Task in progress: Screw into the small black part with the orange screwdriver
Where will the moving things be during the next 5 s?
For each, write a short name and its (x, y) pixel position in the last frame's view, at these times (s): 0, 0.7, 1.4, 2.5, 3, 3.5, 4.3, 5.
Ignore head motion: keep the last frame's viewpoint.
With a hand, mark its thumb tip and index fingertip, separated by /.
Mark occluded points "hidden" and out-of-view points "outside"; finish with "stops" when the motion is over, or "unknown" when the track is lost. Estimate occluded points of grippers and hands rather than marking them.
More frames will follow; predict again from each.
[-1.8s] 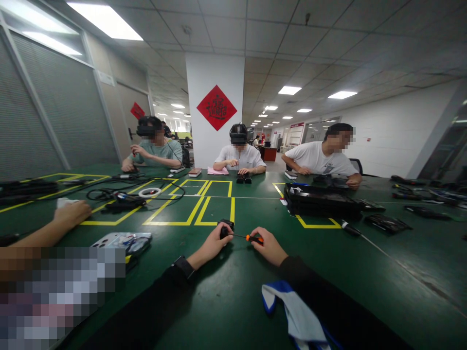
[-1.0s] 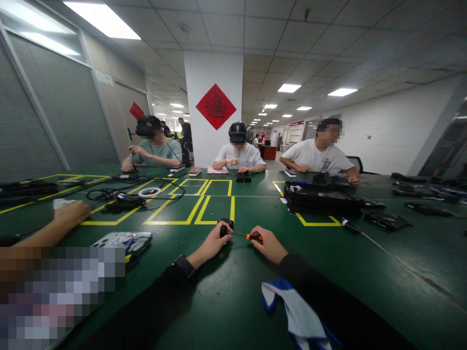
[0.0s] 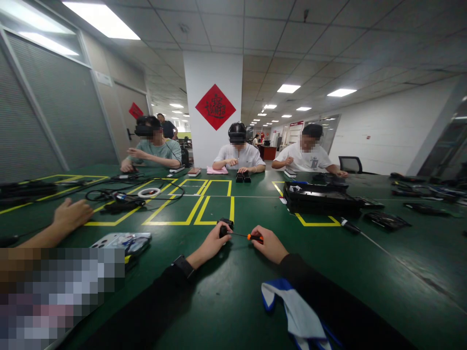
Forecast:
small black part with white band: (223, 231) (222, 231) (225, 238) (220, 229) (241, 242) (249, 239) (356, 233) (347, 236)
left hand: (229, 236)/(231, 231) (232, 234)/(229, 230) (232, 241)/(233, 240) (230, 227)/(230, 228) (239, 228)/(246, 229) (243, 231)/(248, 225) (235, 247)/(230, 240) (234, 250)/(231, 240)
right hand: (255, 242)/(252, 237) (256, 241)/(254, 236) (256, 241)/(255, 238) (251, 242)/(252, 236) (243, 254)/(239, 226) (245, 240)/(239, 227) (350, 236)/(354, 231) (351, 240)/(343, 232)

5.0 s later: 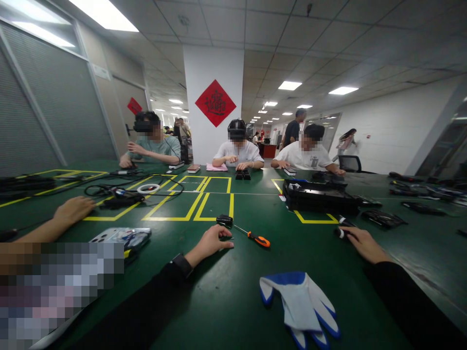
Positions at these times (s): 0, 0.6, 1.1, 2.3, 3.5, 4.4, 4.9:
small black part with white band: (344, 233) (362, 236) (367, 235) stops
left hand: (233, 245)/(230, 236) (235, 238)/(233, 239) (240, 240)/(240, 239) (225, 219)/(222, 207) (221, 220)/(221, 213) stops
right hand: (349, 237)/(340, 229) (358, 239)/(361, 232) (361, 230)/(368, 223) (370, 233)/(369, 231) (375, 237)/(375, 237) stops

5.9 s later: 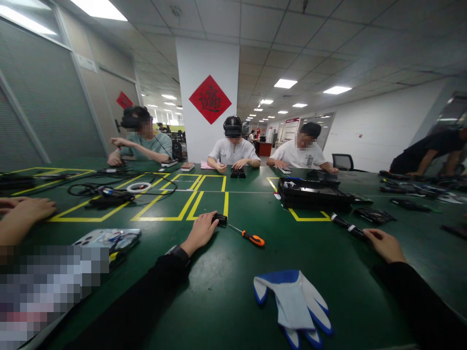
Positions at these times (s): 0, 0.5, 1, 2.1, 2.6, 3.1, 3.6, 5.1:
orange and black screwdriver: (246, 234) (246, 234) (246, 234) (245, 226) (246, 224) (242, 229) stops
small black part: (220, 220) (220, 220) (221, 221) (238, 229) (228, 229) (222, 226) stops
left hand: (218, 220)/(217, 212) (218, 221)/(217, 212) (219, 225)/(218, 214) (233, 218)/(237, 220) (230, 216)/(230, 220) (221, 212)/(227, 219) (220, 213)/(227, 221) (229, 222)/(228, 222)
right hand: (365, 232)/(367, 232) (366, 232)/(366, 231) (271, 234)/(270, 231) (237, 236)/(239, 231) (246, 227)/(244, 239) (245, 232)/(243, 234) (246, 233)/(244, 231) (247, 232)/(246, 230)

